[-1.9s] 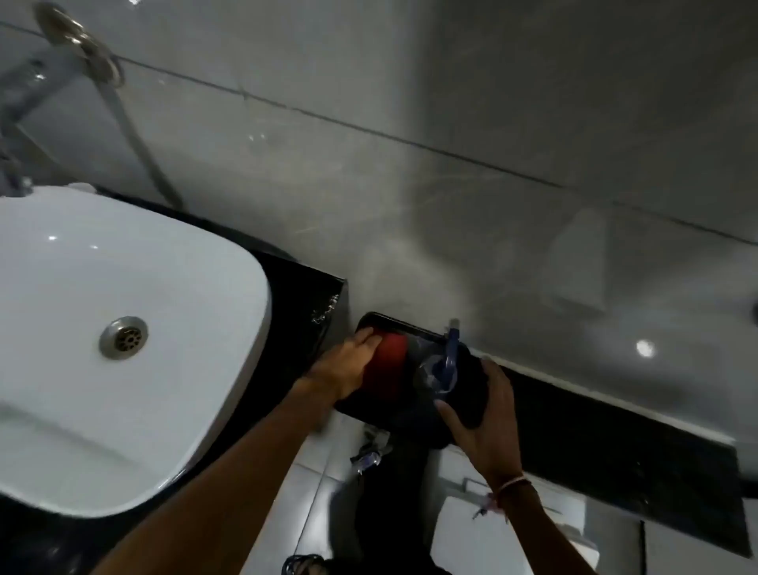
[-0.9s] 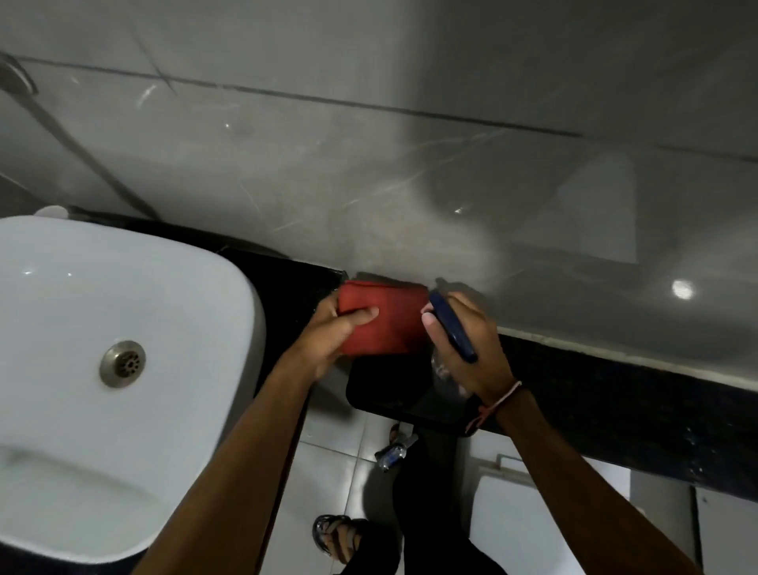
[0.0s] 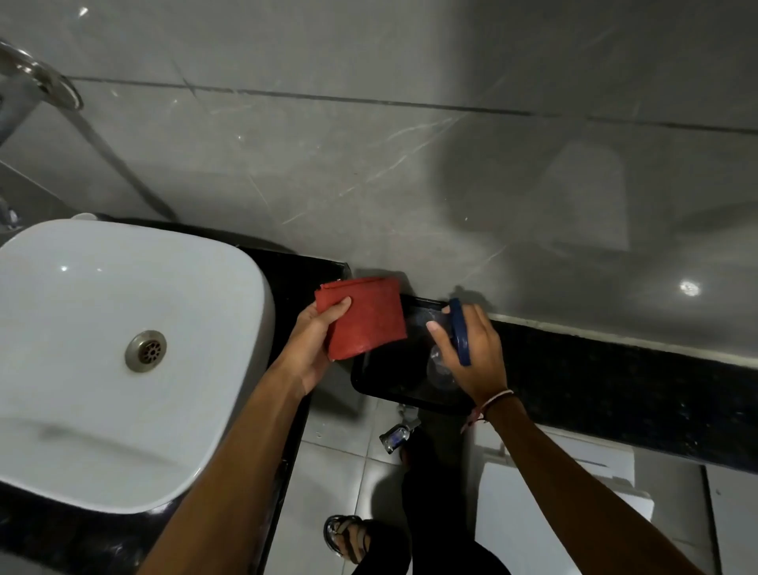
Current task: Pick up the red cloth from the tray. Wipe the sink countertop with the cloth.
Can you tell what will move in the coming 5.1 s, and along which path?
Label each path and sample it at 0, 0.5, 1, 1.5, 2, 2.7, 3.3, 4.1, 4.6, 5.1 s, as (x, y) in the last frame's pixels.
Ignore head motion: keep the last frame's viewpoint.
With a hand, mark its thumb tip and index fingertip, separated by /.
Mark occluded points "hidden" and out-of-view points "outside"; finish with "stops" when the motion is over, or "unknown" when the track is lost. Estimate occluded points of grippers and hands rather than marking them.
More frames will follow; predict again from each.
red cloth: (364, 315) (334, 344) (341, 381) (322, 273) (311, 342) (309, 339) (246, 479) (235, 574) (211, 570) (113, 522)
left hand: (350, 297)/(355, 287) (339, 316)/(350, 303) (244, 351)/(227, 330) (107, 434)/(105, 419) (127, 439)/(134, 407) (121, 439)/(123, 396) (279, 520)/(275, 501) (260, 547)/(254, 495) (265, 554)/(238, 510) (146, 534)/(162, 492)
right hand: (432, 320)/(447, 318) (441, 351)/(447, 308) (378, 347)/(339, 356) (296, 299)/(305, 277) (292, 357)/(292, 326) (291, 354)/(292, 322) (248, 300)/(271, 290) (235, 269)/(266, 251) (156, 346)/(198, 292) (112, 402)/(146, 333)

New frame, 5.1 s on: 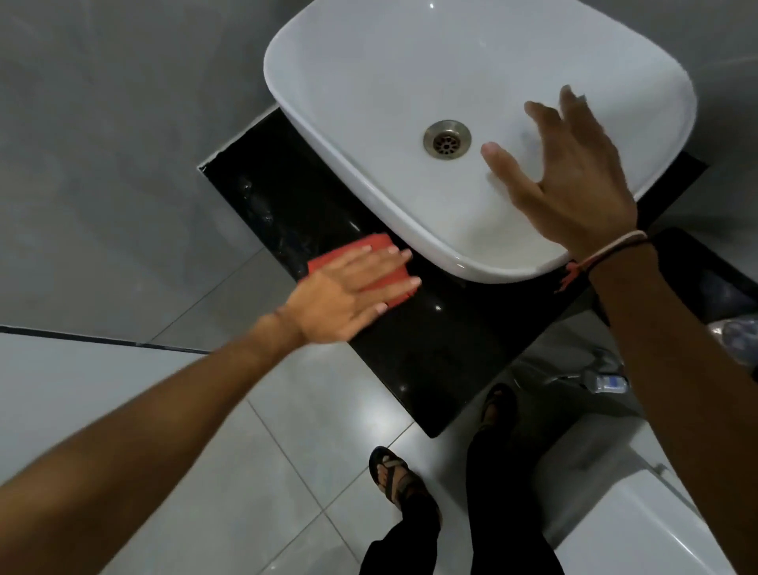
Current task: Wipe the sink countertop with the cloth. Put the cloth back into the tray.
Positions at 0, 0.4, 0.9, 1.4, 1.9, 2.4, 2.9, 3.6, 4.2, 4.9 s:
red cloth: (361, 273) (239, 148) (305, 198) (228, 157) (264, 223) (404, 366) (356, 259) (499, 319) (406, 354) (482, 391)
left hand: (381, 301)/(409, 276) (269, 155)/(274, 127) (326, 220)/(348, 195) (254, 161)/(255, 138) (286, 227)/(253, 206) (447, 373)/(430, 329) (382, 283)/(395, 248) (544, 344)/(553, 305) (455, 373)/(452, 325) (484, 401)/(444, 352)
right hand: (488, 146)/(533, 99) (495, 137)/(535, 99) (492, 150)/(517, 116) (507, 134)/(532, 113) (495, 133)/(518, 119) (494, 132)/(517, 119) (497, 138)/(520, 124) (497, 135)/(521, 126) (494, 134)/(518, 129) (495, 404)/(492, 387)

